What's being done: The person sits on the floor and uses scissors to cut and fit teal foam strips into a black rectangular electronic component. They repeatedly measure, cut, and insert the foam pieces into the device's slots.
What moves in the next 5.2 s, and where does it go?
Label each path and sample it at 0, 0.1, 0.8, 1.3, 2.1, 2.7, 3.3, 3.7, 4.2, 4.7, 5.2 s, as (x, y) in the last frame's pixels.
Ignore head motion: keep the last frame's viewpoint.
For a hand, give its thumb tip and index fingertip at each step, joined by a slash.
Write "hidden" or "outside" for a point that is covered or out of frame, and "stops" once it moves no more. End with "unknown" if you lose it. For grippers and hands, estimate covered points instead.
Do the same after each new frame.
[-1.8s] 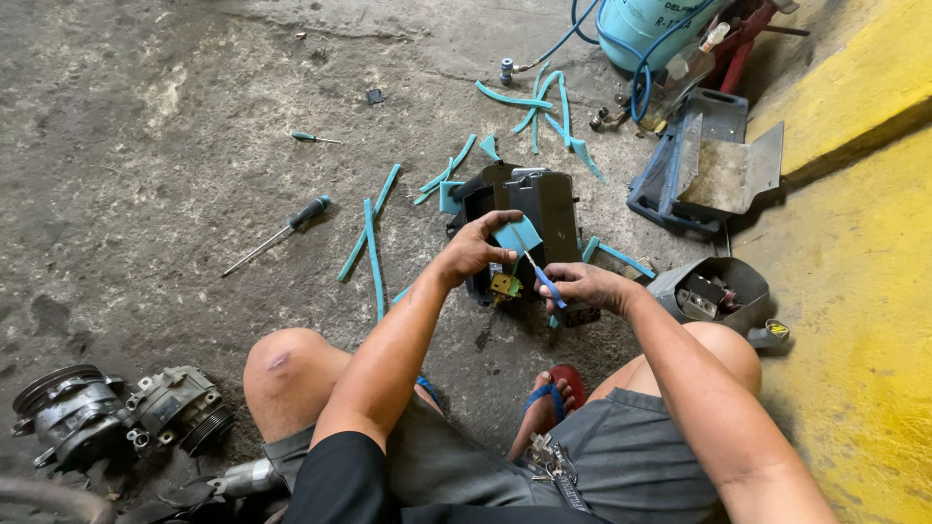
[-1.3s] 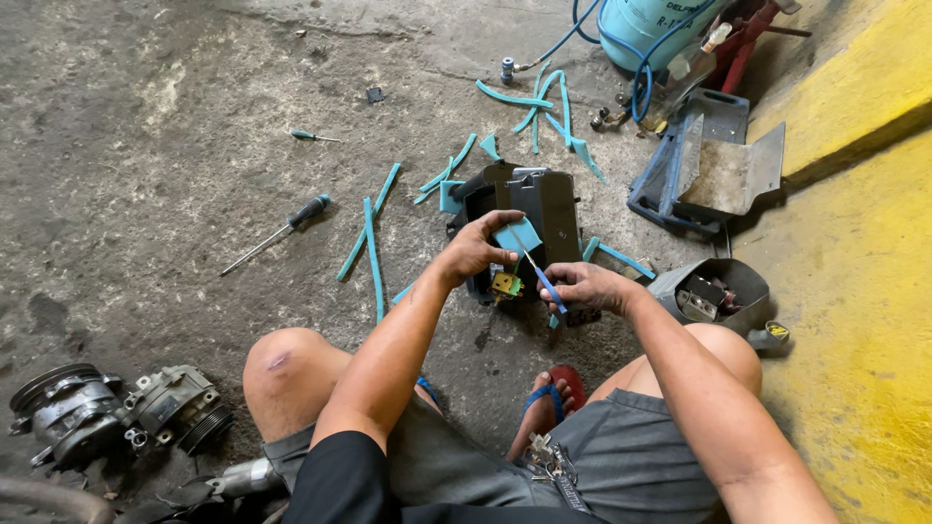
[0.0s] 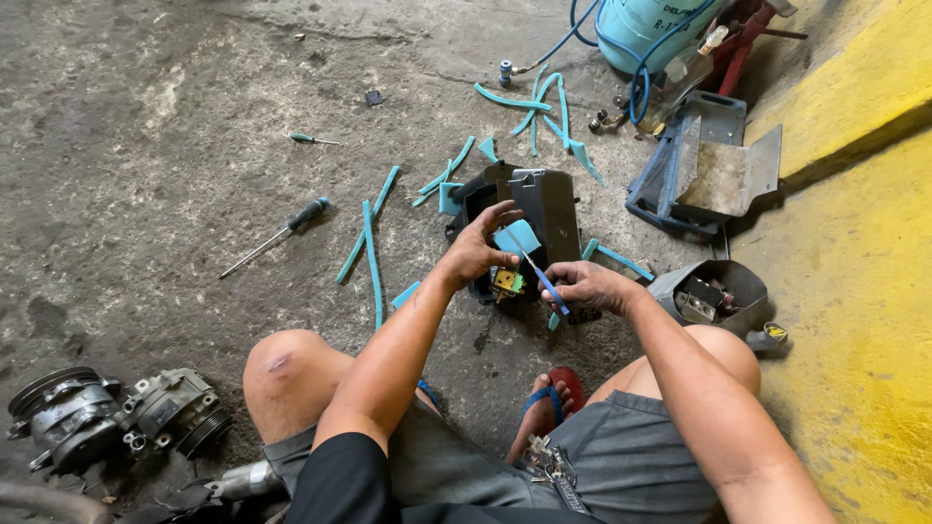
blue-handled scissors: (543, 278) (545, 279) (556, 276) (623, 269) (621, 332) hidden hidden hidden hidden hidden hidden
slit teal foam pad: (515, 237) (516, 237) (524, 231) (526, 240) (534, 243) (539, 242) (541, 222) (541, 223) (545, 227) (549, 234) (539, 235)
left hand: (520, 265)/(515, 202) (520, 261)/(515, 204) (522, 244)/(518, 222) (523, 246)/(518, 221) (532, 249)/(525, 223) (543, 253)/(539, 225) (536, 228)/(543, 202) (521, 250)/(547, 224) (541, 243)/(548, 232) (550, 233)/(548, 219) (549, 245)/(536, 224)
right hand: (545, 295)/(542, 293) (545, 295)/(542, 293) (562, 289)/(553, 289) (625, 284)/(626, 269) (634, 338)/(635, 335) (547, 252)/(561, 243) (541, 238)/(552, 239) (541, 242)/(550, 240) (542, 244)/(551, 242) (537, 247)/(548, 246) (549, 243)/(550, 249)

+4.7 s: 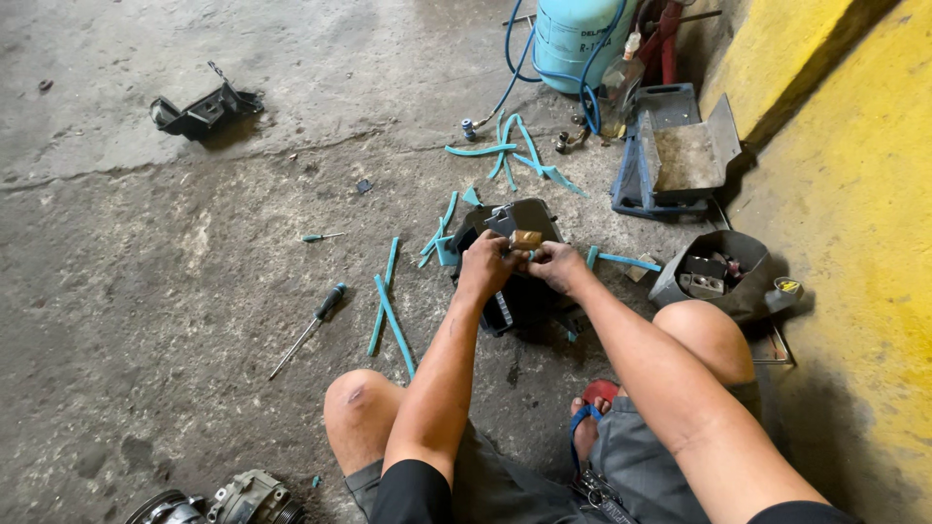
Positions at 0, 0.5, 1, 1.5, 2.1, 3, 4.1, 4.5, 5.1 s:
slit teal foam pad: (527, 253) (518, 257) (522, 257) (519, 255) (517, 255) (517, 258) (520, 245) (515, 282) (502, 273)
black evaporator housing with brass valve: (515, 265) (519, 265) (519, 263) (518, 263) (517, 263) (516, 267) (515, 266) (515, 289) (524, 286)
left hand: (522, 253)/(518, 241) (526, 263)/(508, 249) (518, 273)/(512, 244) (501, 269)/(509, 241) (507, 254)/(505, 238) (502, 257)/(508, 248) (511, 266)/(515, 240) (517, 303)/(510, 271) (509, 288)/(502, 263)
right hand: (524, 268)/(534, 264) (533, 261)/(537, 266) (532, 256)/(541, 246) (532, 261)/(538, 245) (528, 257)/(532, 236) (532, 261)/(528, 236) (526, 258)/(522, 239) (525, 291)/(516, 272) (532, 284)/(516, 260)

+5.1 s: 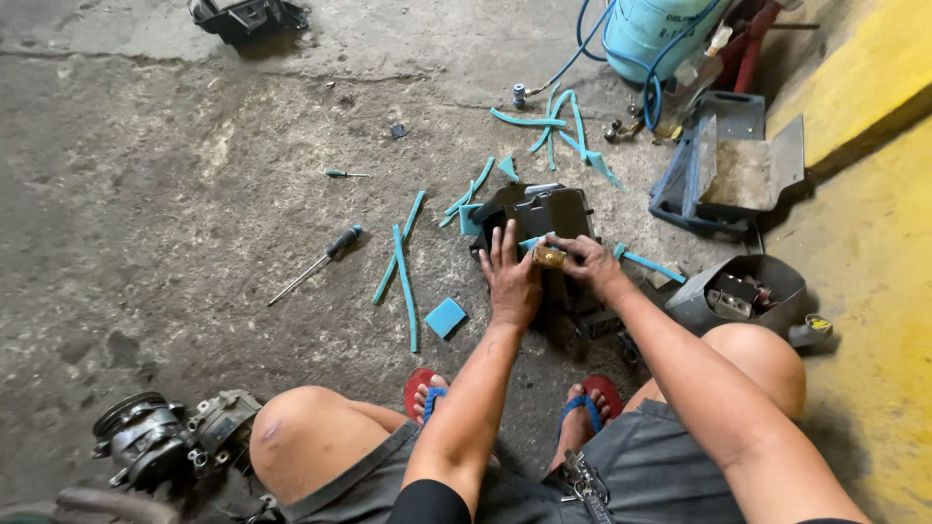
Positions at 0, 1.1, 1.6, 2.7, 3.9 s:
slit teal foam pad: (533, 246) (533, 256) (531, 251) (542, 244) (554, 244)
black evaporator housing with brass valve: (545, 265) (518, 252) (518, 250) (543, 256) (551, 253)
left hand: (538, 262)/(537, 235) (526, 250)/(530, 250) (528, 247)/(533, 247) (538, 247)/(536, 248) (536, 245)/(530, 247)
right hand: (560, 264)/(549, 236) (549, 261)/(550, 243) (542, 247)/(541, 231) (552, 253)/(557, 227) (569, 229)/(562, 212)

